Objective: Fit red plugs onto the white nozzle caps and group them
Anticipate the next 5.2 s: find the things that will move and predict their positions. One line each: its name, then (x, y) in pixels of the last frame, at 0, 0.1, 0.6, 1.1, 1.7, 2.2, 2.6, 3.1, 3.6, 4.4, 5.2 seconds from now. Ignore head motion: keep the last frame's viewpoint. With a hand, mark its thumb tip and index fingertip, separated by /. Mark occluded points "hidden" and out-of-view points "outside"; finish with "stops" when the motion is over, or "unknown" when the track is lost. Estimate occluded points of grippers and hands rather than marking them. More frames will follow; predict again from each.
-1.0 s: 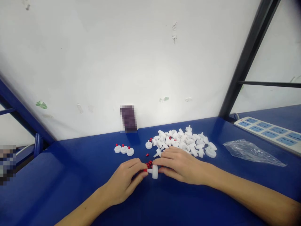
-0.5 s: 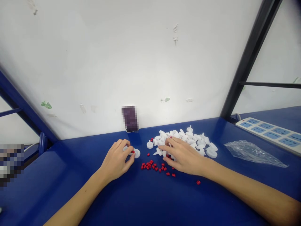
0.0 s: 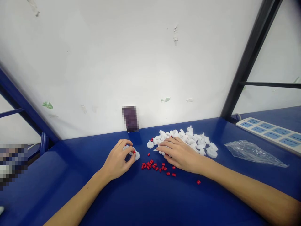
white nozzle cap: hidden hidden hidden hidden hidden (163, 145) (168, 149) (159, 176) (162, 177) (163, 185) (165, 196)
small red plug: hidden hidden hidden hidden hidden hidden (144, 163) (150, 168) (153, 174) (154, 177) (156, 190)
left hand: (134, 152)/(134, 154) (135, 152)/(134, 155) (132, 150)/(134, 150) (131, 147)/(133, 142) (142, 166)/(148, 163) (143, 168)/(143, 168) (145, 162)/(144, 165) (151, 167)/(151, 166) (154, 176)/(154, 176) (155, 178)/(156, 179) (155, 189)/(149, 200)
right hand: (165, 155)/(157, 151) (163, 158)/(156, 151) (163, 160)/(154, 153) (163, 159)/(154, 153) (164, 154)/(155, 149) (167, 150)/(159, 143) (169, 152)/(164, 146) (162, 173)/(159, 173) (165, 173)/(162, 174) (166, 181)/(163, 183) (165, 191)/(169, 192)

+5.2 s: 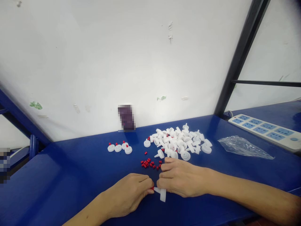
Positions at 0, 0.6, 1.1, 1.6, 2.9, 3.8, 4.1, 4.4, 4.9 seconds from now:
white nozzle cap: (162, 194) (162, 192) (158, 187) (131, 157) (121, 154) stops
small red plug: (153, 188) (152, 188) hidden hidden (120, 150) stops
white nozzle cap: hidden hidden hidden hidden (162, 154) (159, 176) (160, 166) (161, 162) (162, 159)
left hand: (152, 188)/(146, 199) (142, 186)/(148, 198) (144, 182)/(149, 192) (128, 156)/(121, 165) (138, 165)/(146, 157) (139, 166)/(145, 169) (146, 169)/(150, 171) (154, 179)/(158, 172) (154, 175)/(154, 175)
right hand: (162, 189)/(166, 190) (162, 187)/(160, 195) (157, 185)/(157, 193) (165, 158)/(154, 157) (162, 159)/(158, 157) (164, 174)/(157, 179) (165, 164)/(157, 167) (164, 160)/(158, 163) (164, 157)/(157, 158)

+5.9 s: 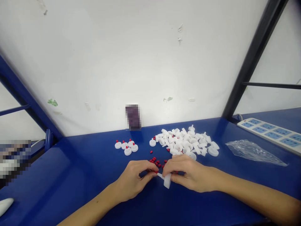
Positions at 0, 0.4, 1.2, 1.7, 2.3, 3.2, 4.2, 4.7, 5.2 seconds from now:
white nozzle cap: (166, 180) (166, 178) (167, 184) (171, 193) (169, 183) (184, 204) (171, 185) (168, 192) (169, 181)
small red plug: (157, 173) (159, 174) (158, 179) (161, 188) (163, 194) (170, 209) (164, 187) (162, 179) (163, 170)
left hand: (156, 173)/(160, 175) (157, 175)/(161, 176) (159, 181)/(154, 184) (159, 184)/(156, 195) (158, 180)/(158, 189) (174, 204)/(160, 217) (166, 171)/(161, 193) (181, 208)/(166, 154) (164, 184)/(162, 147)
right hand: (169, 178)/(164, 181) (168, 176)/(163, 178) (169, 181)/(167, 183) (169, 191)/(172, 195) (166, 180)/(171, 192) (184, 204)/(179, 214) (169, 187)/(161, 169) (164, 200)/(161, 185) (165, 187)/(161, 175)

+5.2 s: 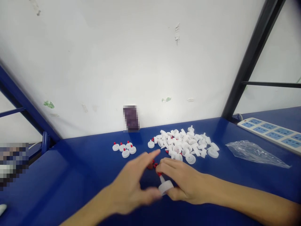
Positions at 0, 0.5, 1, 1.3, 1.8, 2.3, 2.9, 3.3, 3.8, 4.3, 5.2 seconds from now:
white nozzle cap: (165, 186) (167, 184) (165, 184) (164, 184) (165, 176) (164, 167) (161, 170) (164, 172) (134, 168) (129, 160) (128, 159)
small red plug: (159, 174) (161, 173) (160, 172) (159, 172) (161, 167) (159, 165) (155, 162) (156, 168) (139, 161) (127, 156) (127, 155)
white nozzle cap: (151, 144) (151, 144) (151, 144) (151, 144) (151, 144) (151, 144) (151, 144) (151, 144) (151, 144) (145, 151) (142, 168)
smartphone: (132, 118) (130, 118) (131, 117) (131, 117) (130, 117) (125, 118) stops
left hand: (159, 190)/(158, 150) (132, 126)/(127, 128) (135, 125)/(129, 130) (134, 114)/(119, 111) (137, 115)/(124, 105) (132, 116)/(118, 106) (155, 165)/(153, 170) (155, 170)/(152, 179) (131, 163)/(126, 169) (130, 156)/(131, 149) (145, 175)/(135, 175)
right hand: (160, 193)/(157, 179) (167, 188)/(162, 178) (166, 188)/(155, 172) (166, 188)/(154, 171) (168, 178)/(155, 167) (168, 167)/(157, 162) (166, 167)/(160, 168) (164, 168)/(159, 171) (154, 145)/(150, 141) (147, 148)/(148, 149) (151, 155)/(148, 160)

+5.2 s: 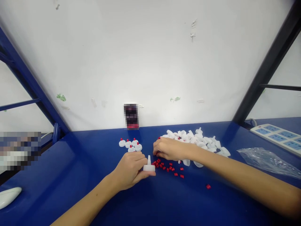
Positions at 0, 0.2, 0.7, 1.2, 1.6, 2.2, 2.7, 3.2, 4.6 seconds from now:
white nozzle cap: (149, 166) (154, 174) (162, 188) (161, 172) (164, 177) (166, 190) (165, 186) (148, 154) (136, 142)
small red plug: (155, 151) (155, 151) (165, 170) (159, 160) (159, 164) (161, 175) (160, 172) hidden hidden
left hand: (155, 174)/(143, 173) (155, 173)/(150, 177) (163, 187)/(157, 189) (160, 172)/(157, 179) (171, 186)/(160, 176) (177, 208)/(159, 183) (175, 197)/(159, 180) (150, 158)/(154, 146) (142, 151)/(144, 148)
right hand: (159, 154)/(155, 159) (155, 157)/(154, 155) (164, 178)/(164, 170) (167, 178)/(156, 157) (168, 179)/(157, 168) (163, 211)/(161, 181) (163, 201)/(160, 176) (169, 167)/(158, 149) (174, 152)/(172, 148)

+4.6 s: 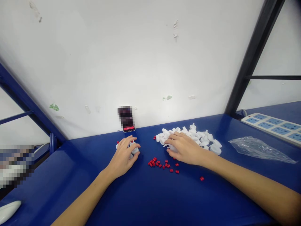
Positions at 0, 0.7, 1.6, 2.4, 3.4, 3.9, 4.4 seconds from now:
white nozzle cap: (167, 143) (154, 158) (146, 158) (153, 176) (161, 172) (163, 197) (164, 199)
small red plug: hidden hidden hidden (156, 165) (157, 161) (160, 180) (161, 183)
left hand: (137, 152)/(140, 149) (152, 163)/(156, 150) (147, 159)/(152, 152) (153, 176)/(154, 179) (160, 177)/(154, 170) (169, 216)/(165, 171) (166, 209)/(164, 185)
right hand: (168, 149)/(166, 146) (168, 153)/(157, 156) (164, 164)/(165, 165) (158, 167)/(156, 168) (164, 171)/(156, 164) (164, 199)/(165, 187) (165, 202)/(172, 191)

